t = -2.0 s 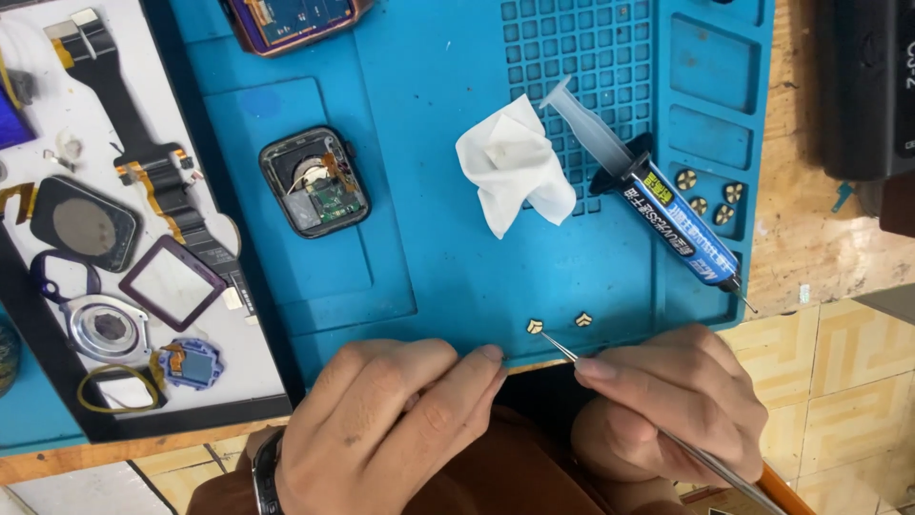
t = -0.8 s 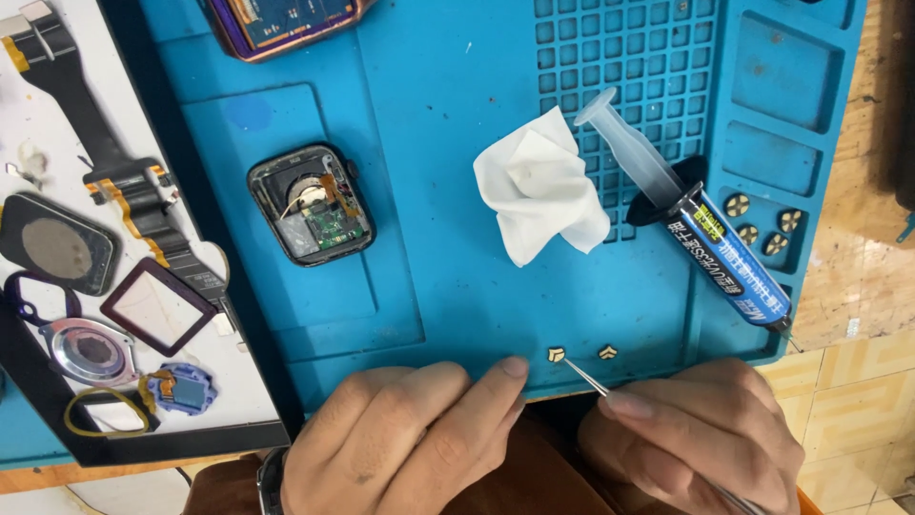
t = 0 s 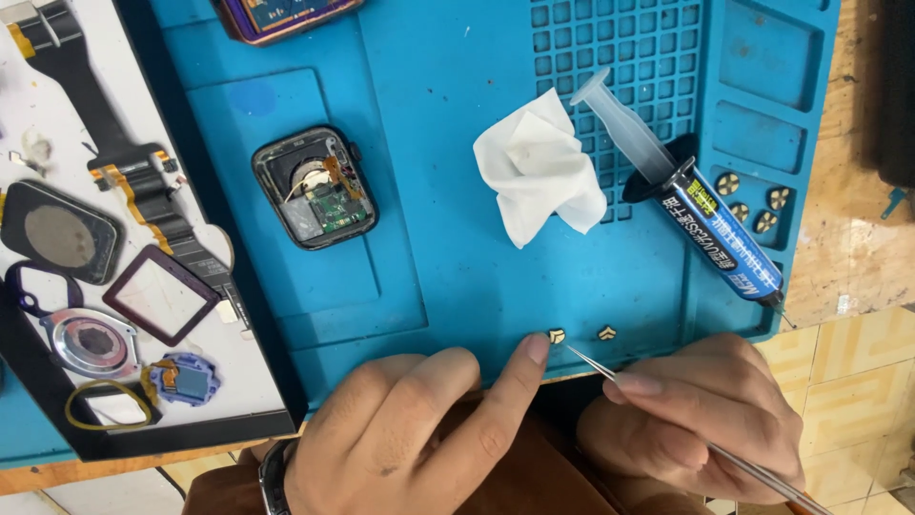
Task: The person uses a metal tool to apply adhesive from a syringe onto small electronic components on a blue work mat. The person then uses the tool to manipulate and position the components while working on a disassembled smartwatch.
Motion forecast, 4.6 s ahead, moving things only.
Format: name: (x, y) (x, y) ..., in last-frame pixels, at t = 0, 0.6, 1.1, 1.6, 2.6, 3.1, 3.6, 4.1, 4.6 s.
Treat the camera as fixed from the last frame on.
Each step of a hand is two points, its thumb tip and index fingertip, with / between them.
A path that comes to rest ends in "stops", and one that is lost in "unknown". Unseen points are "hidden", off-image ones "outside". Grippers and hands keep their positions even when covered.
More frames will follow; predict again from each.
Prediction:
metal tweezers: (709, 446) (727, 443) (711, 426) (693, 425) (687, 424) stops
left hand: (490, 368)/(540, 344) (498, 378)/(530, 351) (504, 369)/(529, 348) (508, 356)/(531, 345) (527, 346)/(519, 350) (524, 348)/(520, 348) (528, 345)/(507, 357) (529, 339)/(492, 365) (518, 351)/(516, 348)
right hand: (688, 409)/(629, 381) (661, 435)/(641, 369) (658, 398)/(618, 366) (633, 387)/(602, 360) (618, 393)/(596, 364) stops

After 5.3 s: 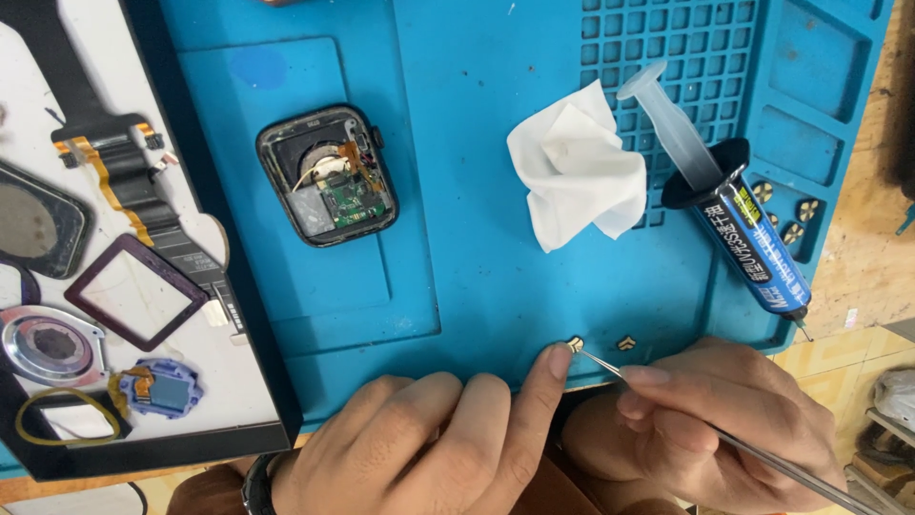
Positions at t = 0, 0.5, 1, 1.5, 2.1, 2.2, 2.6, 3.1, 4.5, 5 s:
metal tweezers: (741, 443) (738, 443) (738, 444) (742, 444) (748, 446) (748, 446) (749, 444) (821, 468) outside outside
small gold and black component: (576, 345) (575, 343) (574, 344) (576, 343) (577, 344) (576, 344) (575, 342) (595, 342) stops
left hand: (551, 362)/(552, 361) (549, 367)/(557, 356) (554, 362)/(553, 362) (553, 371)/(558, 357) (554, 367)/(559, 360) (553, 367)/(558, 361) (551, 368)/(558, 356) (550, 405)/(576, 367) (580, 423)/(649, 416) (582, 422)/(656, 416)
right hand: (660, 417)/(631, 371) (659, 406)/(630, 371) (667, 411)/(631, 371) (667, 421)/(638, 372) (674, 421)/(639, 372) (671, 416)/(635, 373) (672, 416)/(637, 374) (729, 437)/(674, 394) outside outside

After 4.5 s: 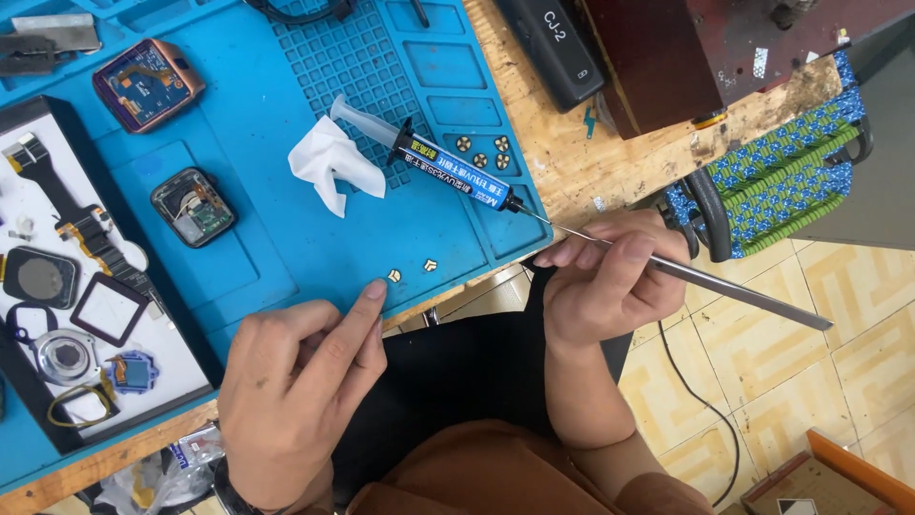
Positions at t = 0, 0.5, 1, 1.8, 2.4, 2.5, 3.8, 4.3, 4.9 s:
metal tweezers: (692, 275) (689, 269) (686, 264) (405, 288) (424, 295) (425, 296) (439, 300) stops
left hand: (372, 317)/(373, 284) (369, 314)/(371, 280) (369, 314)/(369, 281) (357, 301)/(354, 276) (378, 287)/(314, 315) (377, 286)/(315, 314) (377, 292)/(313, 311) (376, 290)/(313, 310) (373, 285)/(312, 310)
right hand: (642, 238)/(601, 239) (643, 234)/(599, 238) (657, 235)/(610, 239) (373, 277)/(397, 275) (398, 290)/(404, 277) (395, 293)/(404, 278) (411, 309)/(412, 280) stops

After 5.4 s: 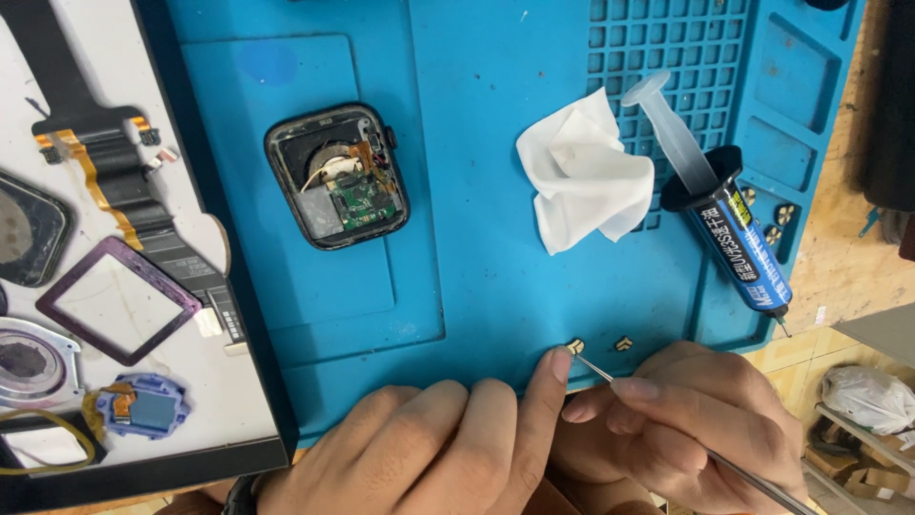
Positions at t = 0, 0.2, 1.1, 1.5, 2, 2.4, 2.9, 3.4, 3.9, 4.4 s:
metal tweezers: (712, 455) (712, 456) (835, 508) (835, 494) (820, 479) (823, 477) (725, 487) (629, 456) stops
small gold and black component: (575, 346) (575, 346) (606, 357) (632, 359) (597, 351) (579, 340) stops
left hand: (578, 382)/(501, 407) (577, 381)/(501, 407) (554, 411)/(589, 369) (553, 421)/(593, 380) (592, 402)/(616, 378) (569, 400)/(596, 370) (594, 415)/(558, 408) (556, 415)/(576, 390) (563, 414)/(560, 401) (551, 415)/(555, 402)
right hand: (639, 428)/(626, 381) (647, 438)/(623, 384) (802, 504)/(702, 430) (800, 499)/(702, 421) (780, 482)/(722, 421) (812, 483)/(734, 425) (637, 455)/(649, 445) (611, 448)/(596, 444) (615, 460)/(584, 446) (629, 467)/(590, 447)

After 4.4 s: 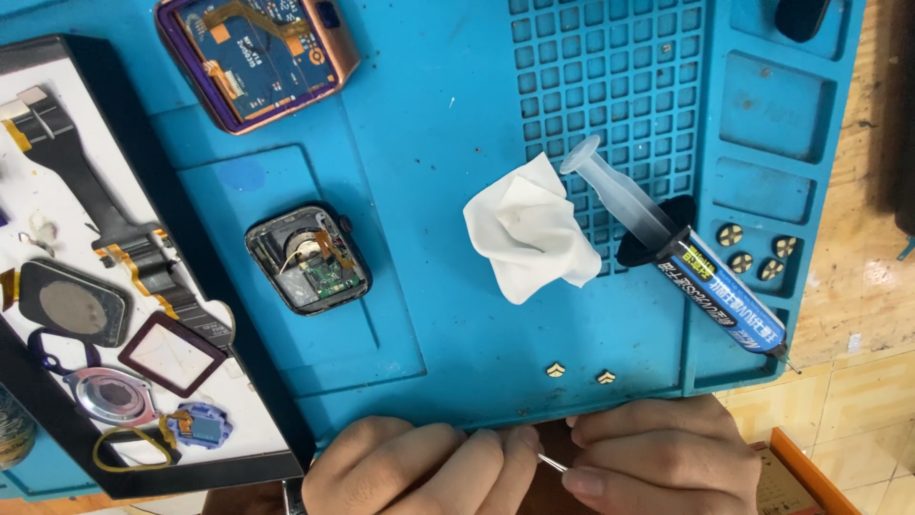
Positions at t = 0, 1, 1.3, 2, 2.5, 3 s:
metal tweezers: (598, 489) outside outside outside outside outside
left hand: (530, 446)/(535, 434) (510, 500)/(484, 511) (501, 487)/(492, 508) (521, 490)/(505, 460) (530, 446)/(514, 446) outside
right hand: (597, 505)/(570, 478) outside/(660, 477) outside/(657, 477) outside/(650, 471) outside/(667, 488) outside

